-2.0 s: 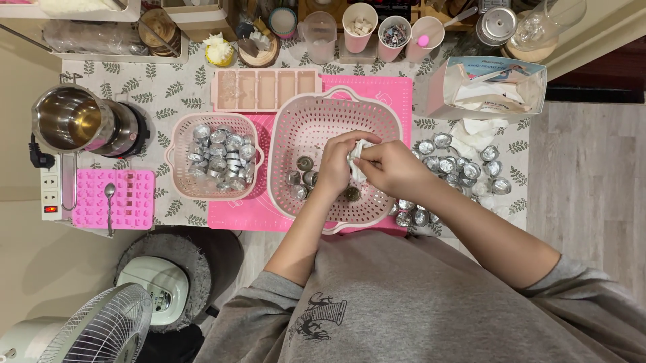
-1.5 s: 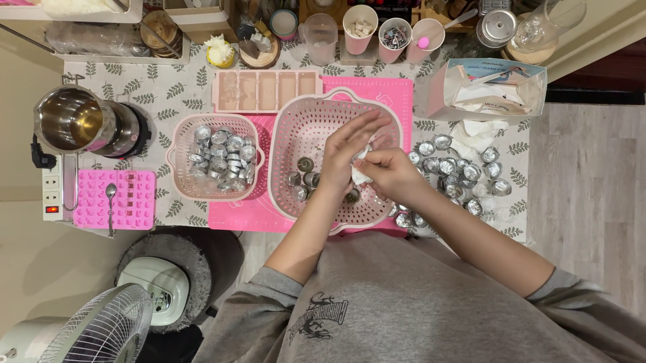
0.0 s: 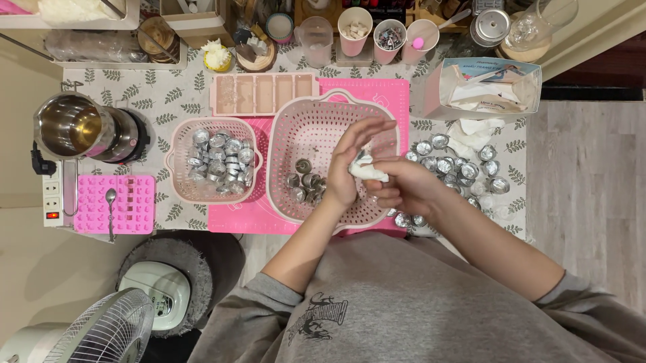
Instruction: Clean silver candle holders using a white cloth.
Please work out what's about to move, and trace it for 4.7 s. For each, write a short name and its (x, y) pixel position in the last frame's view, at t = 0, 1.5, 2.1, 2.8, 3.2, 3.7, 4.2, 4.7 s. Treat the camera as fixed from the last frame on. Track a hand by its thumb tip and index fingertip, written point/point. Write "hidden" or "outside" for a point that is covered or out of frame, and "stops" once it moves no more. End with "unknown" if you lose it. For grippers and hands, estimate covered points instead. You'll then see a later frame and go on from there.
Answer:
silver candle holder: (362, 155) hidden hidden hidden hidden (370, 165) (374, 161) (323, 160)
white cloth: (367, 169) (387, 166) (386, 171) (388, 173) (383, 174) (391, 176) stops
left hand: (354, 151)/(379, 119) (370, 141)/(378, 151) (373, 139)/(399, 152) (380, 135)/(397, 150) (356, 163)/(381, 162) (356, 121)/(368, 116) (365, 153)/(391, 147) (298, 145)/(338, 132)
right hand: (369, 166)/(366, 173) (387, 160)/(386, 169) (384, 167)/(382, 172) (388, 168)/(393, 177) (391, 176)/(394, 185) (392, 169)/(384, 177) (389, 176)/(390, 186) (394, 169)/(385, 179)

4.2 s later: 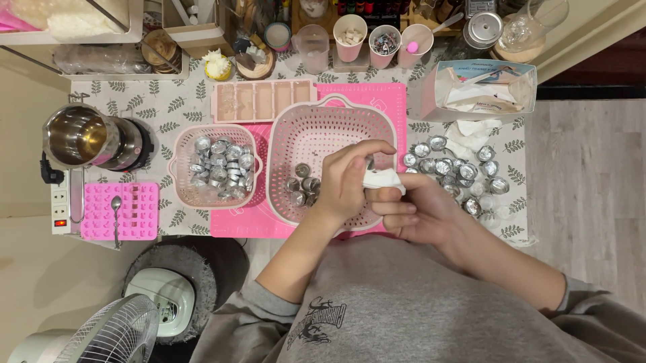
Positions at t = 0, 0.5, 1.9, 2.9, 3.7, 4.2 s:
silver candle holder: (369, 163) (320, 164) (325, 166) (336, 172) (352, 192) (341, 175)
white cloth: (384, 179) (388, 178) (362, 147) (375, 147) (381, 165) (374, 175)
left hand: (360, 156)/(386, 150) (296, 149)/(334, 136) (306, 137)/(336, 157) (309, 145)/(347, 158) (331, 167)/(362, 177) (315, 149)/(349, 163)
right hand: (386, 179)/(387, 188) (390, 171)/(382, 181) (375, 159)/(367, 160) (380, 154)/(375, 150) (382, 158)/(373, 161) (367, 172)/(364, 165)

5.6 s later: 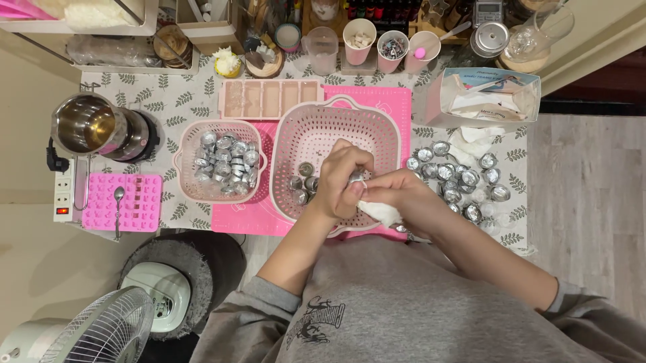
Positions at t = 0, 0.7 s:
white cloth: (381, 211) (387, 190)
left hand: (362, 183)/(368, 167) (371, 152)/(390, 171)
right hand: (366, 192)/(355, 195) (381, 178)/(379, 190)

